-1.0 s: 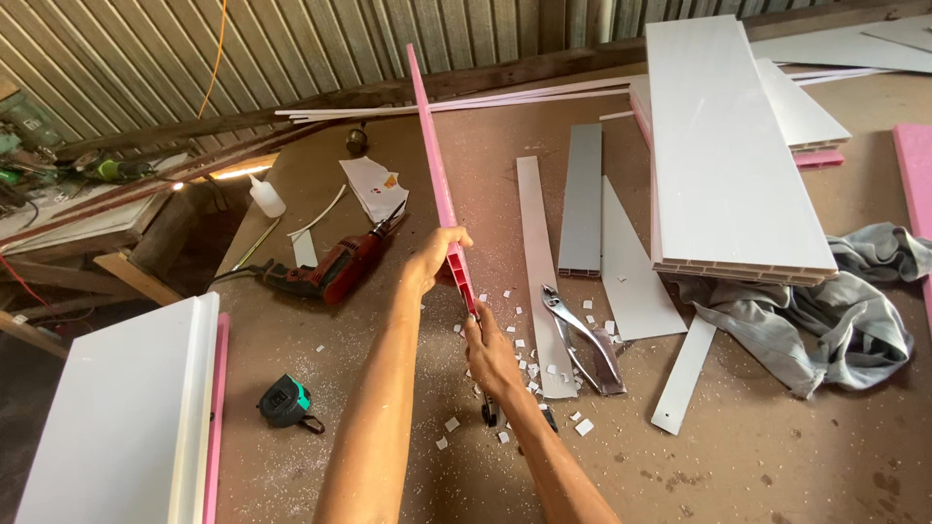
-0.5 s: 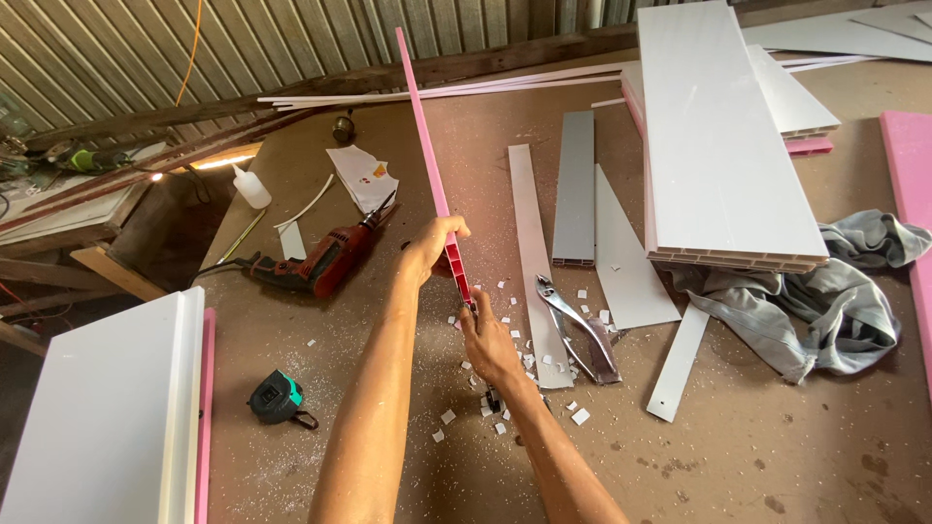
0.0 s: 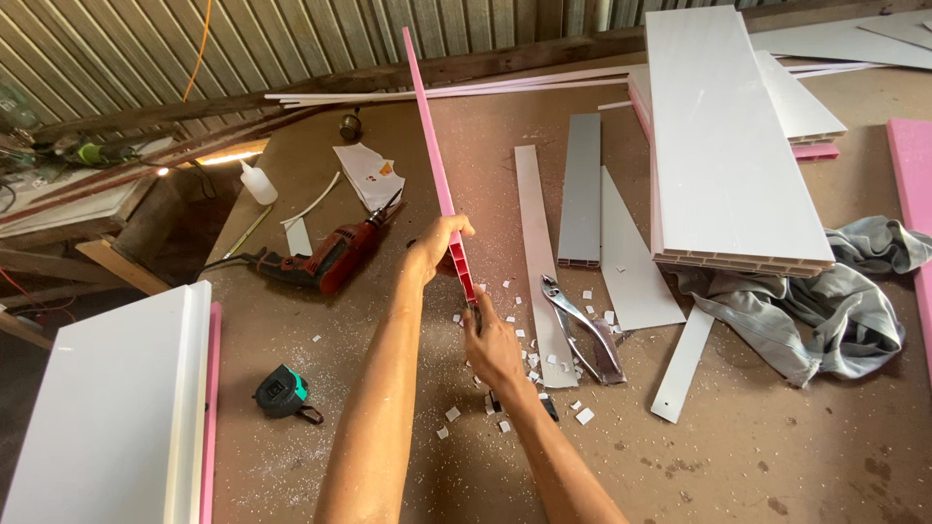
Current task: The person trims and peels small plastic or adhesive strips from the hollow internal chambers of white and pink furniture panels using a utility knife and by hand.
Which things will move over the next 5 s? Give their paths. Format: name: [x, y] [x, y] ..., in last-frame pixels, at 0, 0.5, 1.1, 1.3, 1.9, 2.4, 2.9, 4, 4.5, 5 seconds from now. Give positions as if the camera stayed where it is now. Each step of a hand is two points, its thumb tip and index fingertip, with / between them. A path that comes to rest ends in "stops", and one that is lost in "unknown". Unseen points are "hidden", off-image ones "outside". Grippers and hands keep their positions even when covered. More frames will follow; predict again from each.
pink hollow plastic panel: [440, 180] [445, 182] [442, 179] [442, 181] [435, 169] [426, 172] [405, 178] [413, 175] [418, 172] [425, 170]
utility knife: [486, 357] [489, 355] [492, 354] [491, 356] [492, 351] [501, 354] [509, 352] [516, 354] [508, 352] [503, 357]
left hand: [476, 232]/[466, 241] [484, 229]/[474, 236] [482, 229]/[471, 234] [484, 227]/[474, 233] [497, 236]/[479, 228] [497, 238]/[464, 226] [476, 244]/[445, 227] [489, 242]/[450, 226] [492, 243]/[455, 226] [501, 245]/[464, 227]
right hand: [472, 321]/[472, 298] [471, 319]/[471, 301] [472, 322]/[473, 295] [474, 325]/[473, 298] [470, 316]/[473, 296] [476, 314]/[481, 293] [490, 312]/[492, 291] [493, 317]/[494, 298] [490, 317]/[492, 294] [484, 318]/[485, 296]

